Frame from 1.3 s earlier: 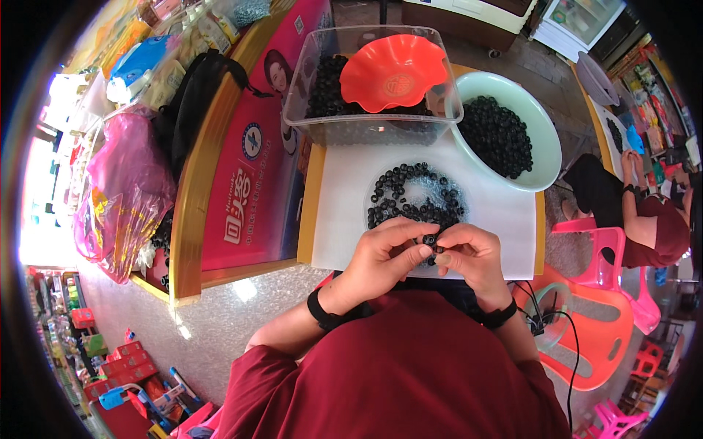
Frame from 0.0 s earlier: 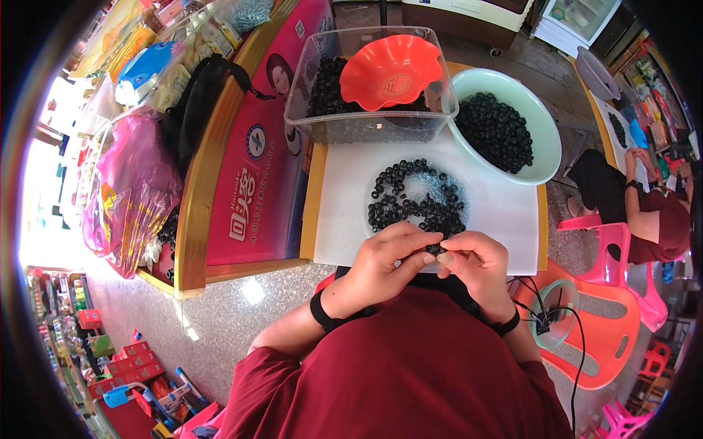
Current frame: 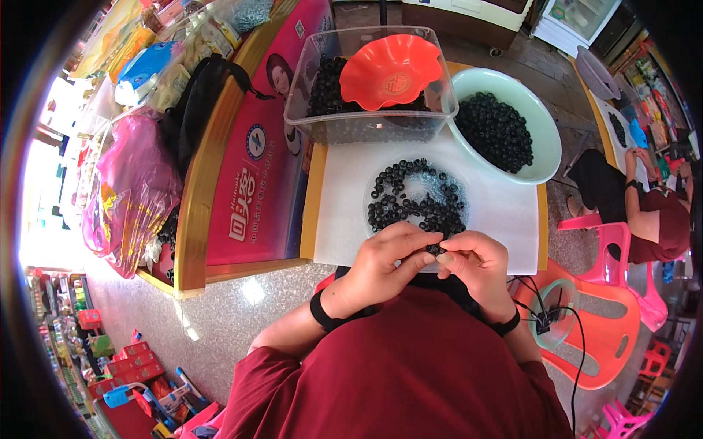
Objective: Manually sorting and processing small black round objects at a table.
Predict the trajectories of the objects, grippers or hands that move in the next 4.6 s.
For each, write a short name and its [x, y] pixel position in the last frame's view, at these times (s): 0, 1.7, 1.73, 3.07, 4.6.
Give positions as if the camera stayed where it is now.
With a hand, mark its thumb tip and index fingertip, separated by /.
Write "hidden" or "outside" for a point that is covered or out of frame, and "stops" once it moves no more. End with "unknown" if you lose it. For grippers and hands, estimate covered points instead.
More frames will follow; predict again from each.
left hand: [429, 256]/[438, 236] [404, 250]/[407, 238] [403, 250]/[407, 237] [393, 229]/[402, 225] [396, 241]/[406, 233]
right hand: [443, 258]/[443, 247] [407, 188]/[405, 186] [406, 188]/[405, 186] [418, 196]/[419, 193] [406, 197]/[407, 194]

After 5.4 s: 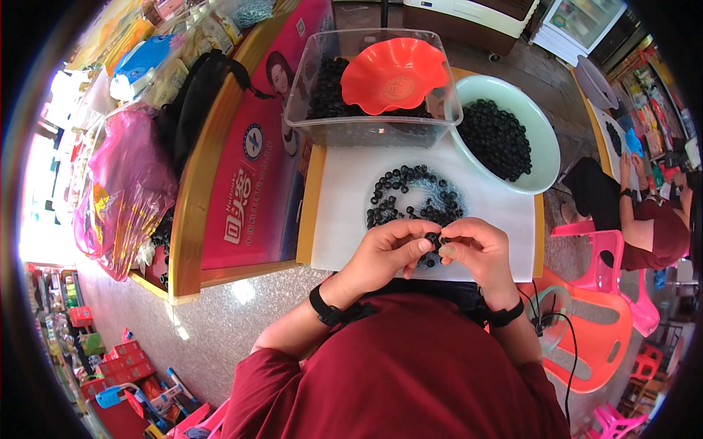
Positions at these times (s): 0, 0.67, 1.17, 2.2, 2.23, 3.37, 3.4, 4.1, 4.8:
small black round cap: [433, 238] [439, 246] [436, 252] [436, 248] [436, 248] hidden hidden hidden hidden
left hand: [428, 242]/[439, 229] [435, 253]/[445, 238] [430, 256]/[444, 240] [430, 255]/[438, 241] [430, 255]/[438, 241] [431, 280]/[444, 268] [431, 280]/[444, 267] [401, 248]/[405, 236] [399, 215]/[400, 197]
right hand: [445, 248]/[445, 234] [448, 257]/[451, 245] [444, 260]/[446, 250] [440, 262]/[445, 250] [440, 262]/[445, 250] [439, 277]/[439, 274] [439, 276]/[439, 273] [411, 190]/[411, 189] [404, 205]/[399, 211]

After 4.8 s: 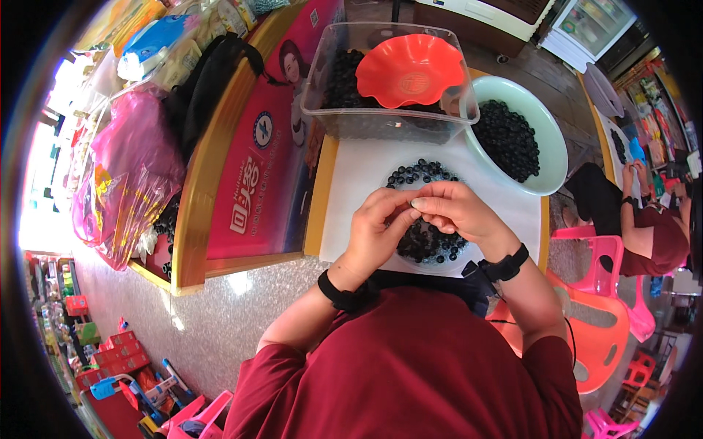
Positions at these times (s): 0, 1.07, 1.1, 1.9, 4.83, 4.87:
small black round cap: hidden [401, 211] [402, 211] [405, 215] [416, 229] [419, 228]
left hand: [415, 210]/[416, 191] [400, 216]/[402, 203] [400, 216]/[402, 202] [404, 220]/[407, 208] [410, 232]/[419, 221] [413, 232]/[422, 220]
right hand: [420, 200]/[414, 205] [425, 214]/[424, 209] [424, 215]/[422, 209] [428, 219]/[428, 215] [434, 227]/[433, 219] [435, 231]/[433, 220]

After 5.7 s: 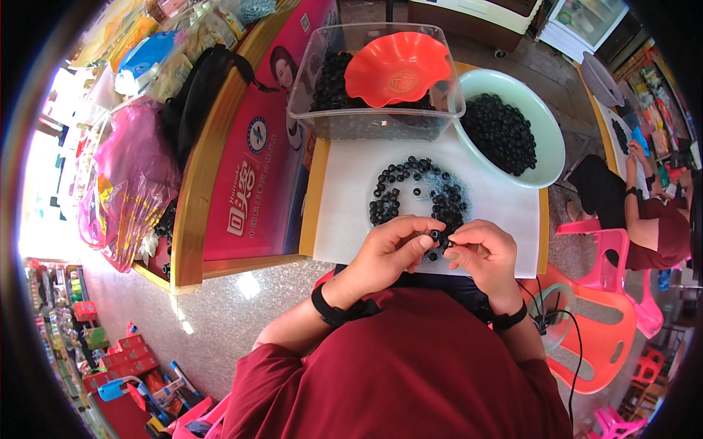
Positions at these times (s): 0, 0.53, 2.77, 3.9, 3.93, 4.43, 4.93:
small black round cap: [435, 235] [438, 245] [393, 209] [393, 217] stops
left hand: [429, 239]/[441, 228] [433, 250]/[444, 233] [395, 215]/[395, 200] [392, 225]/[393, 210] stops
right hand: [449, 251]/[454, 240] [446, 252]/[448, 246] [422, 216]/[424, 215] [420, 199]/[423, 193] [419, 199]/[422, 194] [424, 200]/[423, 196] [434, 198]/[434, 197]

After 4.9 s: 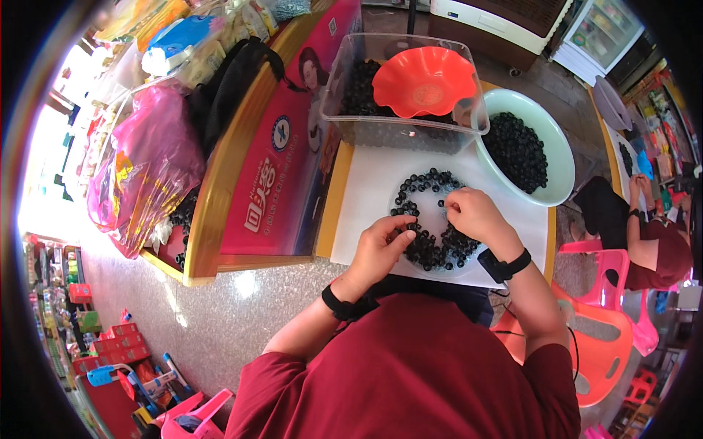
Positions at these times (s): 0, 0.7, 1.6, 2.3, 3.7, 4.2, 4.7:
small black round cap: [412, 226] [416, 227] [427, 238] [420, 224] hidden hidden [421, 231]
left hand: [412, 236]/[412, 222] [417, 237]/[417, 221] [426, 242]/[430, 233] [416, 227]/[424, 218] [415, 229]/[422, 219] unknown
right hand: [451, 210]/[451, 209] [443, 231]/[445, 227] [437, 239]/[436, 236] [448, 222]/[441, 214] [434, 240]/[417, 218] [438, 235]/[437, 228] [448, 237]/[450, 232]

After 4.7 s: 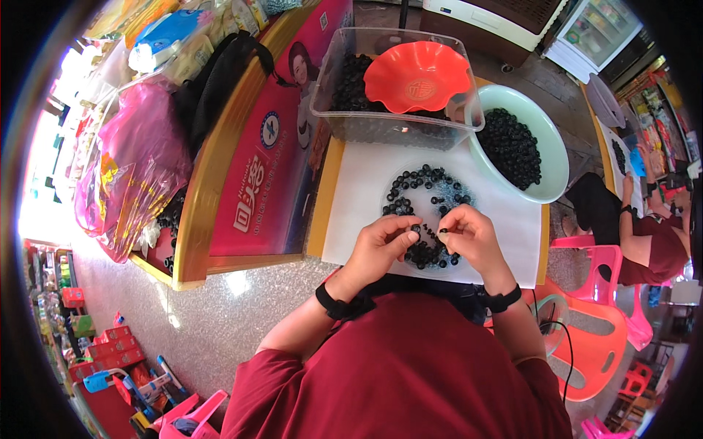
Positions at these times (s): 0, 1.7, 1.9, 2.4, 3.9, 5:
small black round cap: [415, 228] [460, 242] [462, 244] [458, 244] [417, 238] [407, 208]
left hand: [415, 234]/[420, 221] [458, 250]/[465, 232] [458, 252]/[468, 235] [455, 251]/[466, 235] [419, 245]/[423, 229] [401, 208]/[407, 202]
right hand: [442, 235]/[445, 229] [466, 253]/[470, 242] [467, 256]/[472, 245] [462, 256]/[467, 246] [455, 197]/[453, 191] [438, 214]/[434, 206]

